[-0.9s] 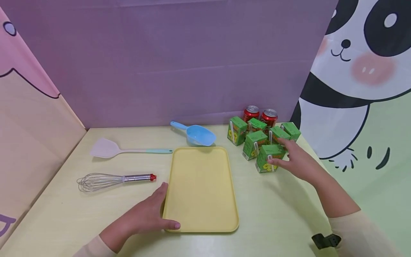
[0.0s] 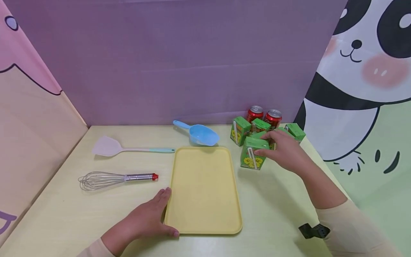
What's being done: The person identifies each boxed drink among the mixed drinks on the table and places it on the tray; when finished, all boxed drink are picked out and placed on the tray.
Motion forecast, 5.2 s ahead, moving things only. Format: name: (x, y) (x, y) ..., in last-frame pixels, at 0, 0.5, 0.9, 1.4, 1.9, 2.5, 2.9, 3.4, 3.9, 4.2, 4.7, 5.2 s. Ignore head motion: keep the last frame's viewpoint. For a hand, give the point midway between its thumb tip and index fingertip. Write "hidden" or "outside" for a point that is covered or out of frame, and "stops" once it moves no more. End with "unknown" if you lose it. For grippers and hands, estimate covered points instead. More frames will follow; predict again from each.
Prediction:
green drink carton with yellow flowers: (254, 153) (214, 145) (191, 147) (186, 148) stops
green drink carton with yellow flowers: (259, 136) (259, 136) (259, 136) (259, 136) (259, 136) (259, 136) (260, 147) (260, 149) (239, 143) (225, 146) (218, 149) (218, 150)
right hand: (263, 146) (222, 138) (200, 140) (195, 140) (205, 131) (260, 128) (264, 140) (265, 142) (246, 136) (233, 139) (224, 142) (223, 143)

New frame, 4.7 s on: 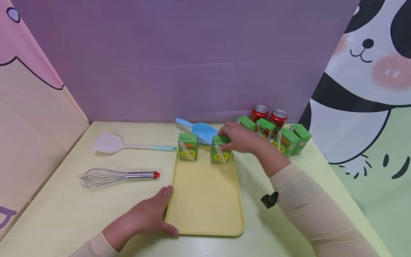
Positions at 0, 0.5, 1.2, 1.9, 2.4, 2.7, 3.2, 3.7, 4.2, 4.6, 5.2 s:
green drink carton with yellow flowers: (286, 142) (286, 142) (286, 142) (286, 142) (291, 145) (288, 145) (288, 144) (270, 144) (235, 160) (209, 164) (190, 168)
right hand: (227, 142) (226, 142) (245, 126) (292, 136) (293, 137) (293, 136) (292, 134) (275, 136) (243, 151) (218, 156) (199, 160)

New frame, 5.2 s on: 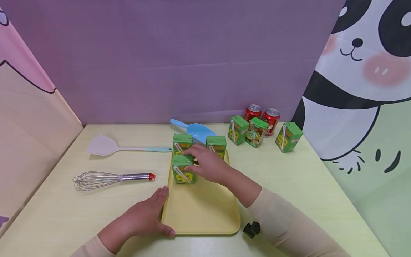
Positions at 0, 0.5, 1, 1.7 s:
right hand: (193, 160) (193, 160) (226, 122) (243, 121)

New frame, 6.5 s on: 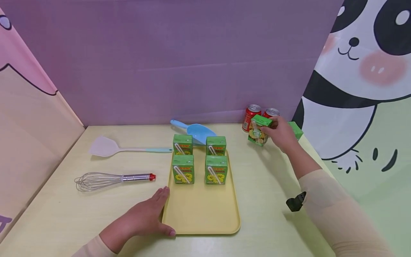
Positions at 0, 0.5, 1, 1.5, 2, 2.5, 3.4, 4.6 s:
green drink carton with brown picture: (259, 131) (259, 140) (252, 166) (232, 188) (200, 197) (183, 199) stops
green drink carton with yellow flowers: (296, 130) (296, 130) (296, 130) (296, 130) (296, 130) (296, 130) (296, 130) (289, 137)
right hand: (270, 124) (270, 132) (263, 156) (245, 177) (214, 188) (197, 189) (215, 167) (299, 127)

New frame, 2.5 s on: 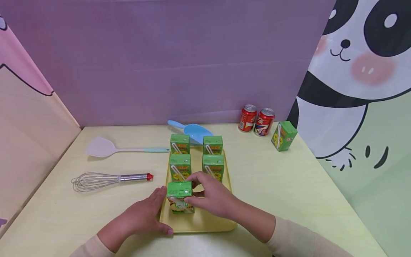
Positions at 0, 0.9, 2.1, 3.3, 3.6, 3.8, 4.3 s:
green drink carton with yellow flowers: (284, 136) (284, 136) (284, 136) (273, 136) (263, 144) (257, 151) (239, 178)
right hand: (194, 188) (211, 166) (294, 126) (281, 128) (271, 135) (264, 143) (247, 168)

